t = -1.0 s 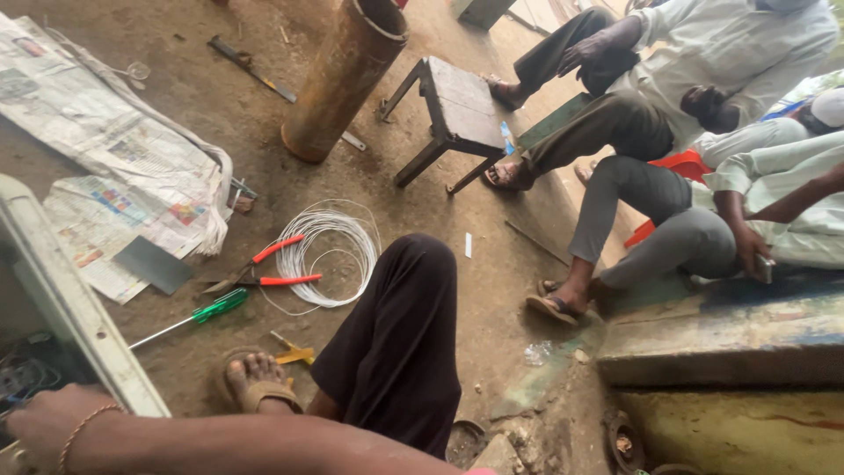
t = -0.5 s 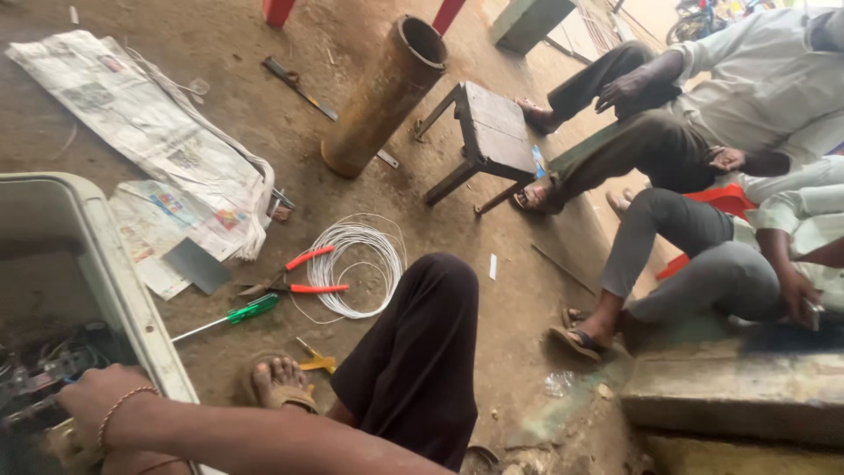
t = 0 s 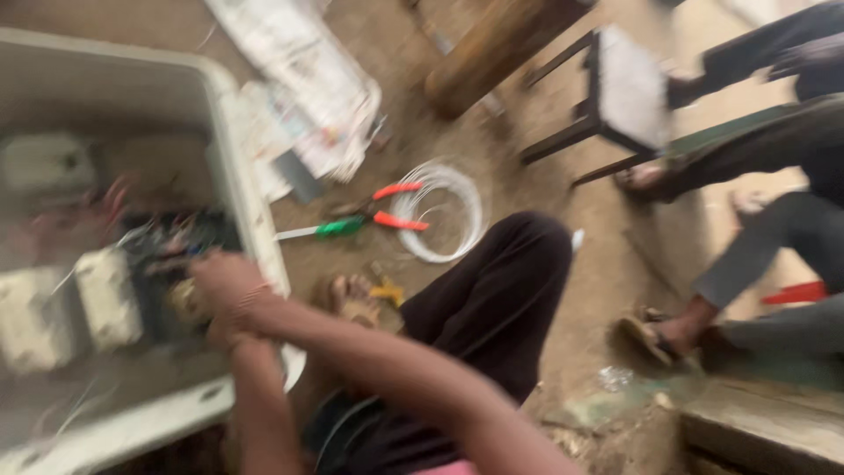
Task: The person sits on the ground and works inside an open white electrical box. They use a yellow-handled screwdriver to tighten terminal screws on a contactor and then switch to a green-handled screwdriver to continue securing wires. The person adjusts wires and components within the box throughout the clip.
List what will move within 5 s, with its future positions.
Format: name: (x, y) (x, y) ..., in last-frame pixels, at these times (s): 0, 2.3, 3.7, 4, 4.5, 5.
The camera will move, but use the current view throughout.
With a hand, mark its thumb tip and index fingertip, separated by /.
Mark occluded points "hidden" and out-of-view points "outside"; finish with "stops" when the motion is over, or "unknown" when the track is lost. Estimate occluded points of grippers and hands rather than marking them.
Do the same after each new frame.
yellow-handled screwdriver: (388, 288) (560, 168) (228, 283) (217, 288) (221, 292) (231, 281)
left hand: (192, 316)/(201, 268) (216, 281)/(227, 284) (230, 282)/(248, 272) (229, 280)/(245, 271) (244, 281)/(247, 274) (239, 280)/(256, 278)
right hand: (193, 308)/(187, 276) (586, 196)/(587, 164) (246, 285)/(211, 289) (227, 293)/(199, 291) (212, 295)/(202, 288) (210, 298)/(225, 276)

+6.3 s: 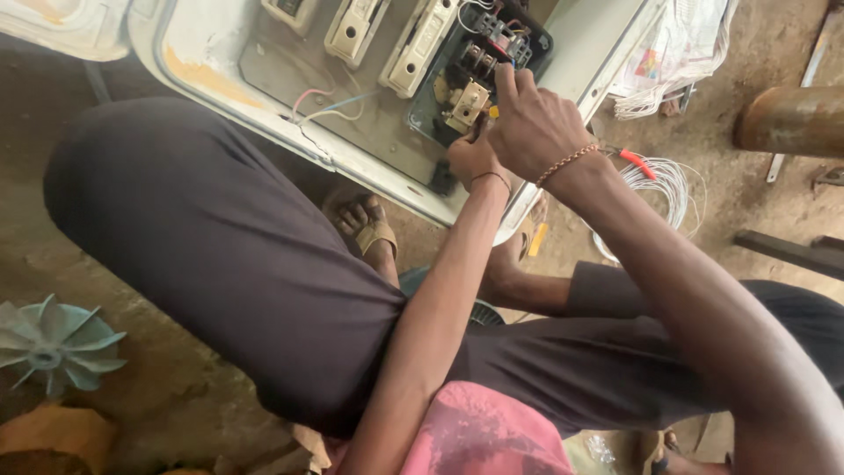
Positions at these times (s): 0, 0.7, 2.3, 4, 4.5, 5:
left hand: (488, 101)/(486, 112) (492, 125)/(478, 96) (487, 115)/(497, 94) unknown
right hand: (494, 117)/(510, 80) (495, 110)/(517, 124) (472, 104)/(509, 99) unknown

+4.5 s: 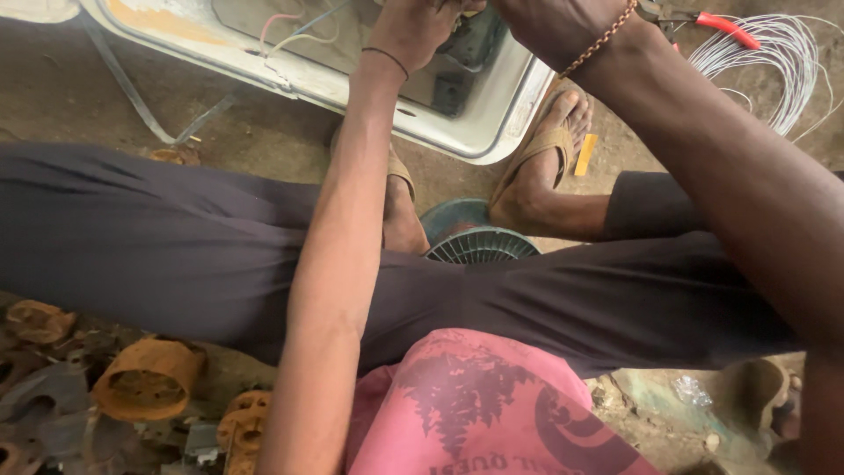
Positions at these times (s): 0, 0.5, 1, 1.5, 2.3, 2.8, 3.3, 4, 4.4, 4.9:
yellow-handled screwdriver: hidden hidden hidden outside (539, 17) (579, 41) (557, 172) (523, 119) (652, 23) outside

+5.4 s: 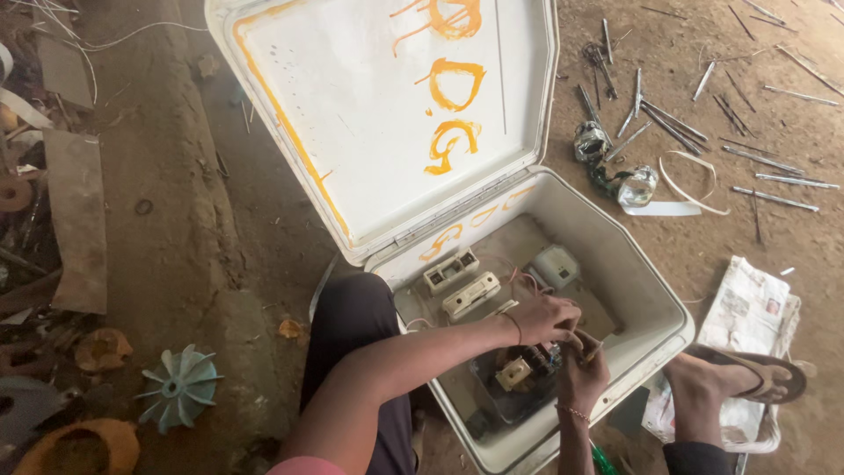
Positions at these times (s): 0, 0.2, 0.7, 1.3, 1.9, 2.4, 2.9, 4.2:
yellow-handled screwdriver: (588, 356) (591, 360) (595, 381) (583, 365) (635, 438) (593, 391) hidden (591, 372)
short white wire: hidden hidden hidden (559, 342) (554, 343) (570, 358) (566, 358) (562, 350)
left hand: (577, 341)/(569, 329) (563, 343)/(592, 334) (569, 359)/(572, 351) (557, 342)/(563, 342) (558, 344)/(560, 340) (567, 355)/(569, 349) (559, 351)/(566, 349) (563, 348)/(565, 341)
right hand: (571, 338)/(577, 332) (571, 341)/(579, 334) (586, 369)/(583, 382) (576, 362)/(581, 358) (623, 412)/(610, 437) (577, 362)/(575, 362) (571, 369)/(574, 363) (566, 353)/(574, 354)

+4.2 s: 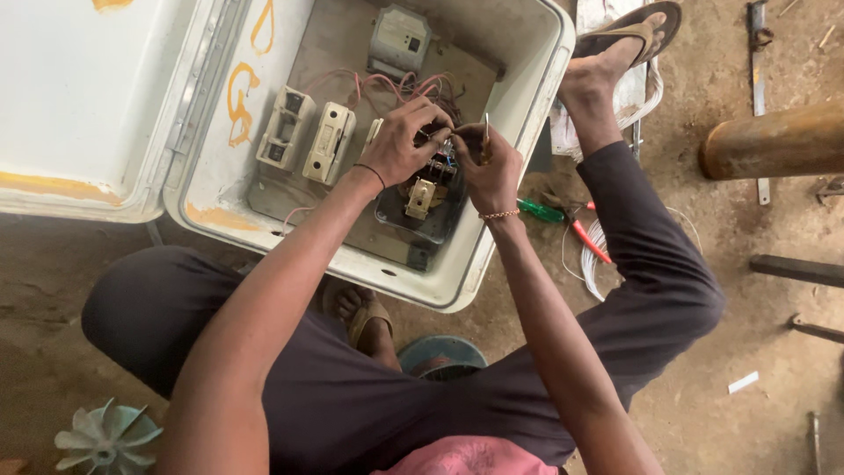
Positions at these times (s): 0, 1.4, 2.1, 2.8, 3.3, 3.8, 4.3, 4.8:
yellow-handled screwdriver: (485, 140) (529, 273) (541, 270) (543, 267) (544, 267) (548, 263) (577, 264) (467, 190)
white electrical box with hinged lid: (373, 125) (408, 157) (407, 170) (411, 175) (412, 174) (413, 175) stops
left hand: (447, 133)/(445, 124) (419, 174)/(431, 169) (426, 178)/(444, 174) (431, 178)/(445, 175) (432, 183)/(443, 183) (436, 182)/(444, 182) (443, 188)/(445, 177) (447, 174)/(450, 177)
right hand: (453, 136)/(460, 131) (502, 276)/(517, 265) (511, 272)/(523, 251) (511, 273)/(524, 250) (513, 271)/(524, 250) (513, 272)/(524, 252) (562, 267)/(571, 235) (475, 198)/(466, 182)

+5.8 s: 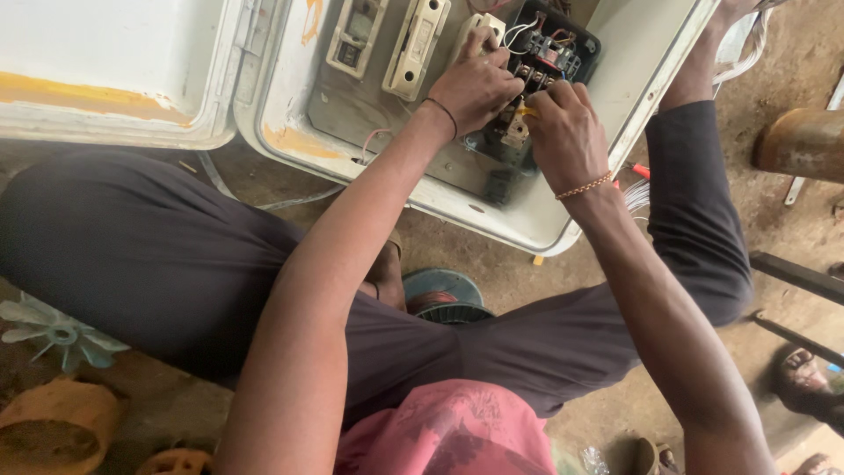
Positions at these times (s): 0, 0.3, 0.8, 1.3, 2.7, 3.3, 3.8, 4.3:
right hand: (525, 117)/(532, 107) (525, 119)/(533, 109) (521, 109)/(545, 116) (538, 101)/(568, 109) (535, 124)/(540, 103) (531, 121)/(540, 105) (522, 115)/(555, 117) (538, 117)/(532, 100)

